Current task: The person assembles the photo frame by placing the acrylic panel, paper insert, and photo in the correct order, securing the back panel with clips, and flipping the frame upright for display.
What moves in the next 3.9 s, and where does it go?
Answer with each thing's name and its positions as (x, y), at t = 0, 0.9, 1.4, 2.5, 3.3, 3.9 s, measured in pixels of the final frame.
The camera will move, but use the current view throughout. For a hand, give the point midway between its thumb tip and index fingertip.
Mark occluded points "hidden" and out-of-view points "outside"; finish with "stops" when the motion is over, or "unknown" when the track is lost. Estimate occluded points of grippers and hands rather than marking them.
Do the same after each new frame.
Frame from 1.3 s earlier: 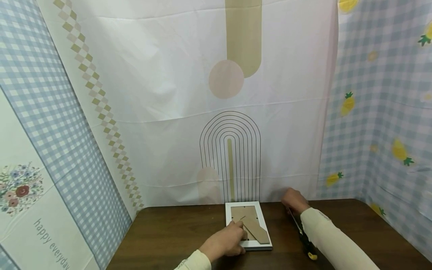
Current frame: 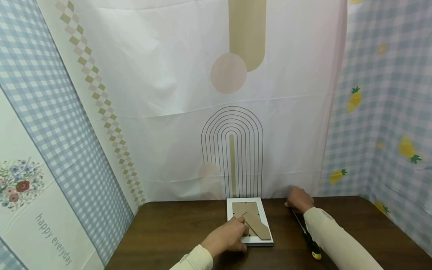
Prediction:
photo frame: (249, 221) (249, 221) (249, 221) (249, 221) (242, 221) (237, 221)
left hand: (246, 243) (247, 241) (248, 237) (233, 238) (227, 239) (222, 239)

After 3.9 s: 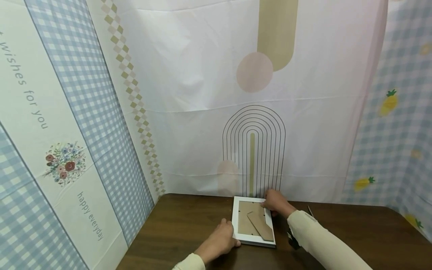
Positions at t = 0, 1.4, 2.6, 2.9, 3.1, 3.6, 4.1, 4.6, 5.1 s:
photo frame: (253, 221) (251, 218) (249, 215) (248, 214) (248, 214) (249, 213) stops
left hand: (237, 236) (238, 228) (238, 221) (238, 219) (238, 218) (239, 216) (240, 215) (241, 214) (244, 214)
right hand: (265, 204) (263, 203) (262, 202) (261, 203) (260, 204) (254, 193) (240, 181) stops

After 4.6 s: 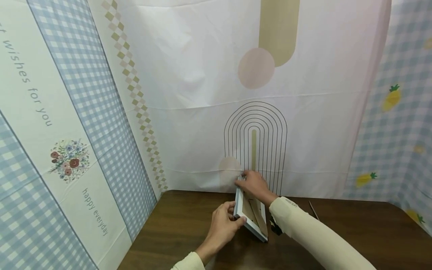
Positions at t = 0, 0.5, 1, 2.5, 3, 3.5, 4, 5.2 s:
photo frame: (252, 208) (253, 208) (253, 208) (253, 205) (259, 203) (260, 203) (259, 206) (258, 215)
left hand: (243, 210) (245, 209) (247, 208) (256, 204) (264, 206) (271, 212) (275, 219) (279, 230)
right hand: (240, 178) (241, 179) (243, 179) (253, 174) (259, 176) (265, 182) (269, 185) (272, 196)

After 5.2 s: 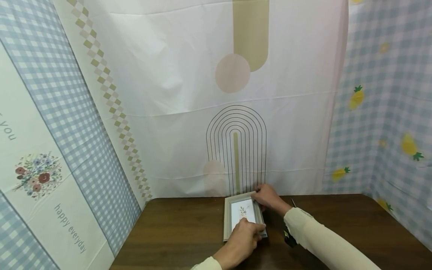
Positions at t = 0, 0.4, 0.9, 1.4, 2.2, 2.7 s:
left hand: (264, 230) (265, 234) (266, 236) stops

